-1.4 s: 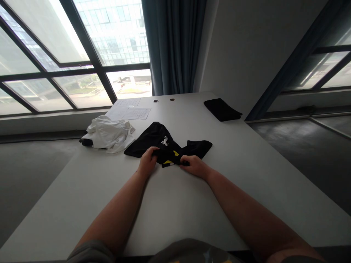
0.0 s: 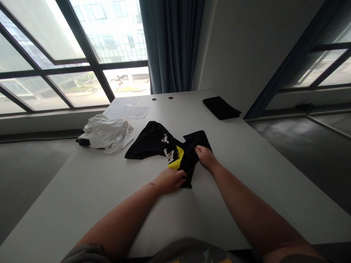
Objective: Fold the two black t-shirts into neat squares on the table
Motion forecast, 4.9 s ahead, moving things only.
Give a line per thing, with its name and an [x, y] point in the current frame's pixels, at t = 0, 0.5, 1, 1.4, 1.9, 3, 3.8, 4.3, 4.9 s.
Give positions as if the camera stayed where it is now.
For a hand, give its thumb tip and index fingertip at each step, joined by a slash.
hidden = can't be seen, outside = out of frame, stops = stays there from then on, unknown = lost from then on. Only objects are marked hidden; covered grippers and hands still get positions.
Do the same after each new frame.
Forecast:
black t-shirt with white and yellow print: [173, 148] [173, 146] [171, 147] [171, 150] [172, 153] [173, 166] [169, 171] stops
left hand: [183, 179]/[185, 177] [170, 160]/[170, 150] [159, 154]/[158, 148] [163, 162]/[164, 161] [170, 169]/[172, 167] [170, 165]/[170, 167] [168, 161]/[169, 152] [166, 163]/[169, 160] [161, 158]/[159, 162]
right hand: [195, 147]/[197, 154] [195, 147]/[196, 140] [177, 169]/[172, 158] [183, 159]/[180, 153] [184, 158]/[187, 148] [186, 162]/[179, 162] [175, 169]/[178, 173] [175, 165]/[182, 169] [176, 165]/[182, 169]

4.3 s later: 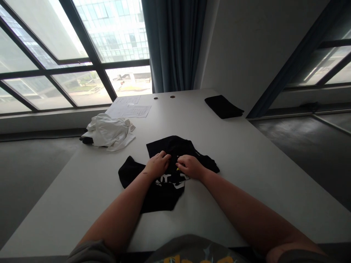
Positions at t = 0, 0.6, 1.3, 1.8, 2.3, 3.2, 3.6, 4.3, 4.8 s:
left hand: [168, 161]/[171, 158] [163, 156]/[161, 160] [160, 155]/[159, 159] [162, 156]/[159, 158] [162, 156]/[158, 154] [161, 156]/[157, 152] [161, 157]/[158, 152] [162, 157]/[161, 148] [162, 157]/[162, 150]

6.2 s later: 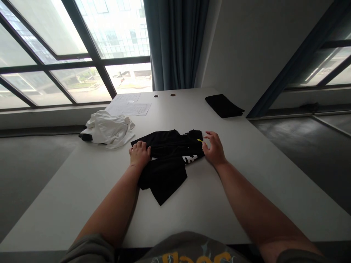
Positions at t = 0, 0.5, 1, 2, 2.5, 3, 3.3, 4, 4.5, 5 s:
left hand: [149, 148]/[146, 145] [157, 152]/[158, 147] [158, 153]/[157, 145] [159, 152]/[159, 147] [158, 151]/[153, 145] [157, 151]/[152, 144] [157, 151]/[153, 144] [157, 152]/[154, 144] [157, 152]/[154, 144] [158, 146]/[154, 143]
right hand: [204, 142]/[202, 139] [189, 155]/[184, 149] [194, 148]/[194, 146] [198, 146]/[193, 142] [199, 145]/[200, 138] [200, 146]/[195, 143] [197, 148]/[193, 142] [221, 139]/[223, 134] [197, 148]/[200, 140] unknown

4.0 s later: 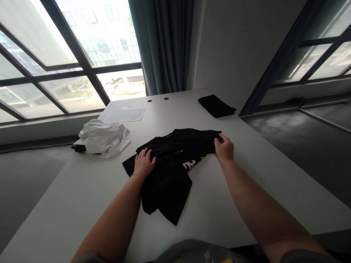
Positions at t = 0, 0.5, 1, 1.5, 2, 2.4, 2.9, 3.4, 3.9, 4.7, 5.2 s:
black t-shirt with white and yellow print: [171, 164] [171, 164] [170, 164] [171, 161] [173, 155] [172, 154] [174, 154] [173, 154] [173, 155] [171, 157] [175, 153]
left hand: [154, 157]/[151, 150] [154, 157]/[151, 150] [155, 151]/[151, 148] [164, 139]/[157, 135] [165, 136]/[160, 131] [141, 151]/[138, 145] [138, 154]/[135, 148] [140, 153]/[136, 148] [140, 154]/[137, 148] [156, 160]/[158, 159] [143, 152]/[145, 151]
right hand: [216, 139]/[218, 134] [194, 150]/[196, 142] unknown

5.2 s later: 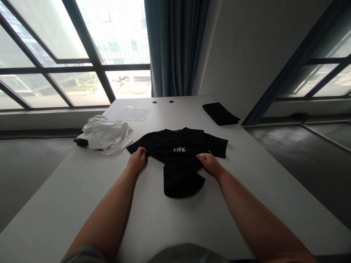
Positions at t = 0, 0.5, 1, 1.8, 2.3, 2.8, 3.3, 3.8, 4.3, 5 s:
black t-shirt with white and yellow print: [177, 157] [178, 157] [179, 157] [181, 162] stops
left hand: [144, 152]/[147, 152] [145, 152]/[146, 150] [168, 171]/[176, 165] [176, 177]/[180, 173] [174, 175]/[179, 174] [175, 175]/[180, 175] [175, 173]/[178, 174] [177, 175]/[174, 177] [175, 170]/[176, 172] [169, 165]/[170, 156]
right hand: [197, 156]/[204, 163] [200, 160]/[207, 167] [195, 161]/[196, 165] [195, 161]/[195, 165] [195, 161]/[195, 165] [193, 163]/[193, 166] [192, 163]/[193, 167] [192, 164]/[194, 168] [194, 162]/[196, 166] [194, 161]/[196, 165]

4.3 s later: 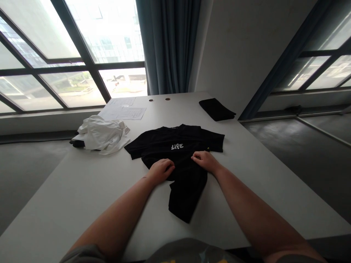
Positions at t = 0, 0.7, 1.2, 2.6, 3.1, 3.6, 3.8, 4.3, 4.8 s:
left hand: [173, 167]/[174, 168] [167, 162]/[168, 153] [166, 162]/[167, 163] [165, 163]/[166, 163] [165, 163]/[166, 166] [168, 163]/[166, 168] [167, 162]/[165, 161] [163, 160]/[161, 152] [162, 160]/[161, 152]
right hand: [192, 157]/[194, 161] [192, 157]/[193, 161] [190, 161]/[192, 164] [188, 160]/[188, 161] [186, 162]/[188, 165] [188, 158]/[188, 162] [189, 157]/[185, 159] [192, 153]/[191, 152] [191, 157]/[193, 149]

